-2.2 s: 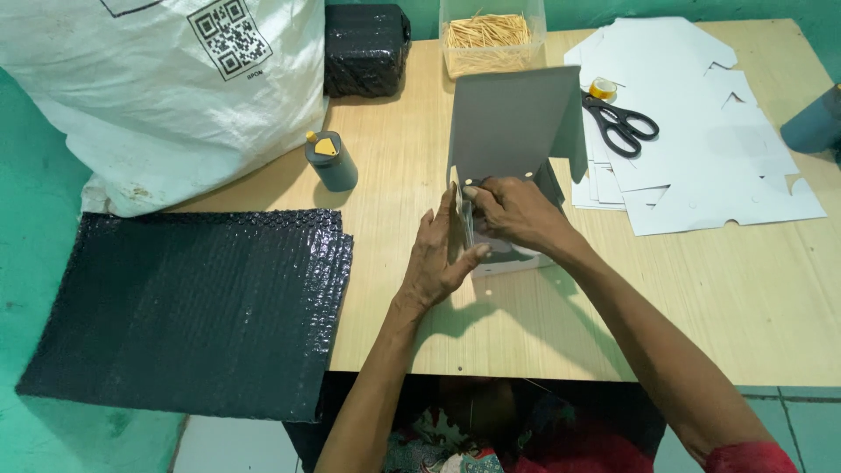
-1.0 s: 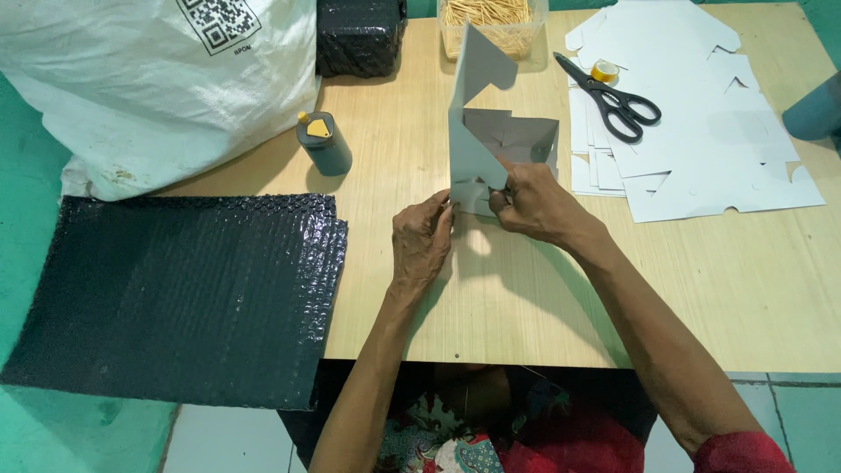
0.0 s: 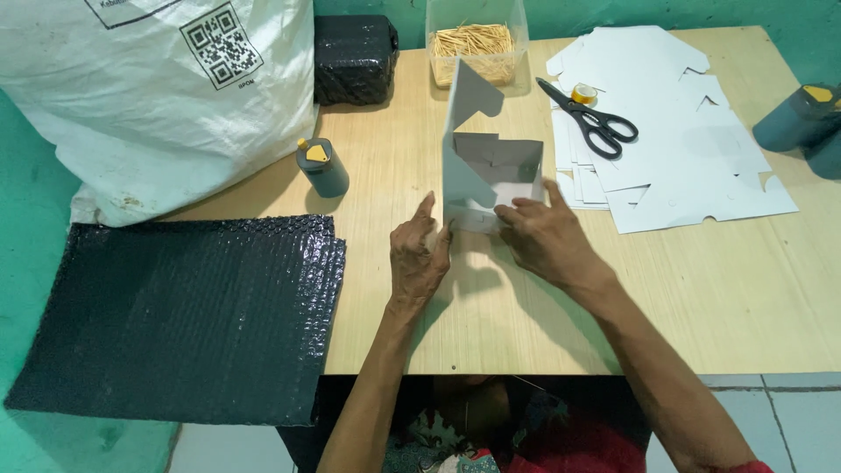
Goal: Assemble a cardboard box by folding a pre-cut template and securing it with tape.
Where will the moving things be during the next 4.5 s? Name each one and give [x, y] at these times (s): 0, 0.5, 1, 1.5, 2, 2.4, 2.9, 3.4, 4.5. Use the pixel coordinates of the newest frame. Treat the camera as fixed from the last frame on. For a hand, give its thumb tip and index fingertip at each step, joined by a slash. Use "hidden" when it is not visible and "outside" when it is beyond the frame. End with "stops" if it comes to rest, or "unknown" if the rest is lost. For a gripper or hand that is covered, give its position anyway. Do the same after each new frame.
white folded cardboard box: [488, 164] [453, 164] [442, 162] [441, 163] [438, 160] [429, 159] [420, 148] [416, 145] [352, 105]
left hand: [447, 226]/[436, 199] [450, 233]/[401, 188] [407, 220]/[391, 189] [425, 222]/[398, 191] [432, 219]/[399, 187] [435, 222]/[392, 188] [421, 222]/[410, 203] [420, 225]/[420, 205] [392, 186]/[385, 152]
right hand: [502, 232]/[497, 214] [456, 252]/[462, 222] [456, 245]/[465, 174] [451, 239]/[462, 182] [455, 233]/[458, 184] [461, 225]/[458, 175] [438, 244]/[426, 208] [448, 223]/[449, 198] [404, 154]/[384, 116]

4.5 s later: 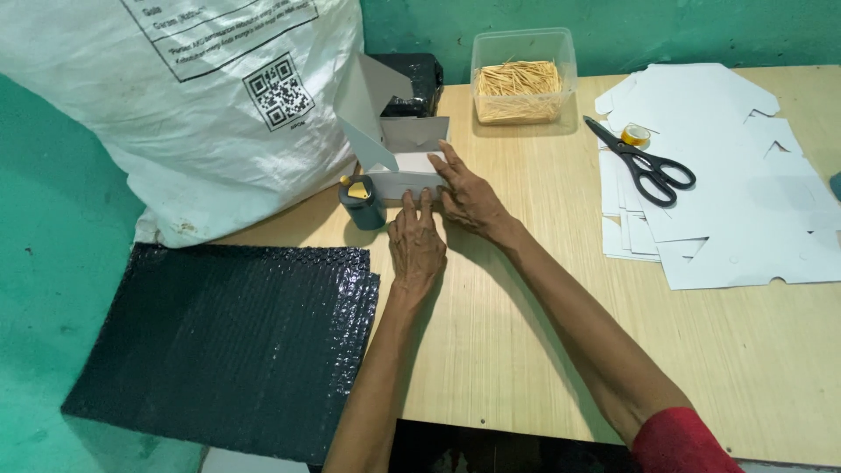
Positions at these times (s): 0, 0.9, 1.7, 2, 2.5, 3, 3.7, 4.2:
left hand: [431, 225]/[427, 190] [427, 217]/[412, 187] [422, 211]/[402, 182] [422, 210]/[403, 183] [425, 215]/[408, 186] [414, 208]/[396, 175] [427, 202]/[417, 186] [435, 206]/[417, 181]
right hand: [446, 192]/[428, 155] [448, 189]/[428, 138] [436, 197]/[442, 148] [435, 197]/[440, 149] [432, 200]/[439, 152] [426, 192]/[421, 164] [444, 204]/[440, 173] [445, 206]/[447, 164]

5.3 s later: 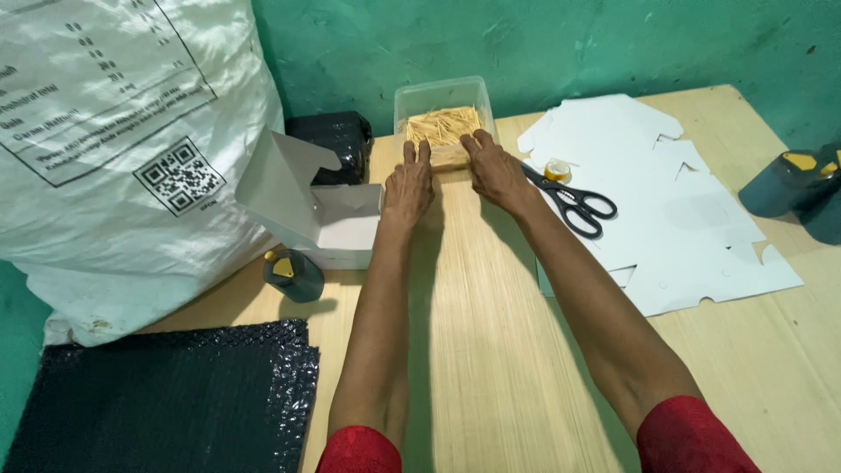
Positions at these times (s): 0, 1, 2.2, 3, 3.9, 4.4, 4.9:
clear plastic tub of toothpicks: [443, 127] [462, 246] [465, 251] stops
teal toothpick dispenser body: [827, 217] [827, 217] [827, 217] [827, 217] [827, 217] [827, 217] outside
left hand: [425, 183]/[425, 145] [441, 290]/[436, 290] [441, 299]/[439, 299] [436, 307]/[434, 291] [567, 308]/[546, 249] [797, 260]/[813, 205] [801, 264]/[838, 207]
right hand: [475, 164]/[463, 139] [498, 282]/[498, 280] [497, 293]/[494, 285] [498, 293]/[497, 265] [580, 292]/[602, 243] [838, 261]/outside [835, 210]/outside

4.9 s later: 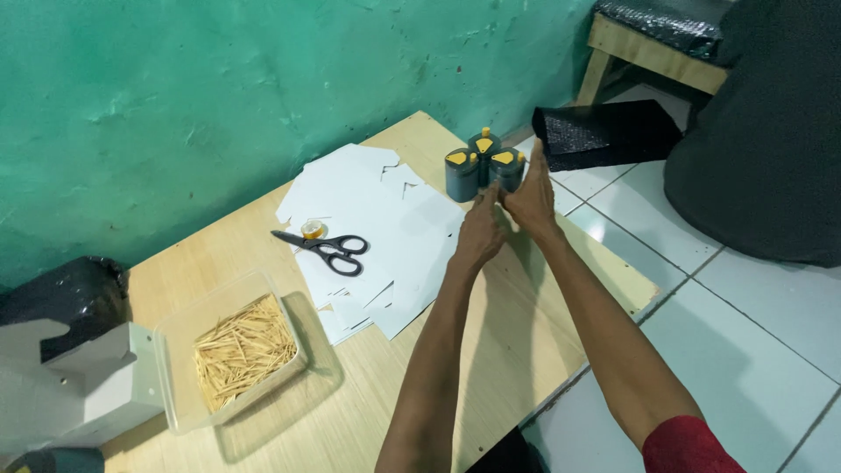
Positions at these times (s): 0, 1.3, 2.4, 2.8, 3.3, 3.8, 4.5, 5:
teal toothpick dispenser body: [506, 175] [294, 393] [248, 470] [262, 460] [266, 459] [272, 460] [268, 455] [264, 460]
grey dispenser lid with yellow flap: [505, 159] [284, 381] [235, 466] [249, 457] [254, 457] [252, 460] [307, 343] [339, 332]
left hand: [500, 228]/[498, 182] [323, 434]/[243, 394] [278, 467]/[223, 452] outside/[247, 440] outside/[250, 442] [302, 469]/[265, 439] [294, 472]/[253, 442] [296, 472]/[243, 445]
right hand: [493, 187]/[540, 136] [288, 426]/[300, 344] outside/[221, 436] outside/[233, 425] outside/[232, 428] outside/[231, 434] [306, 359]/[296, 318] [329, 350]/[342, 308]

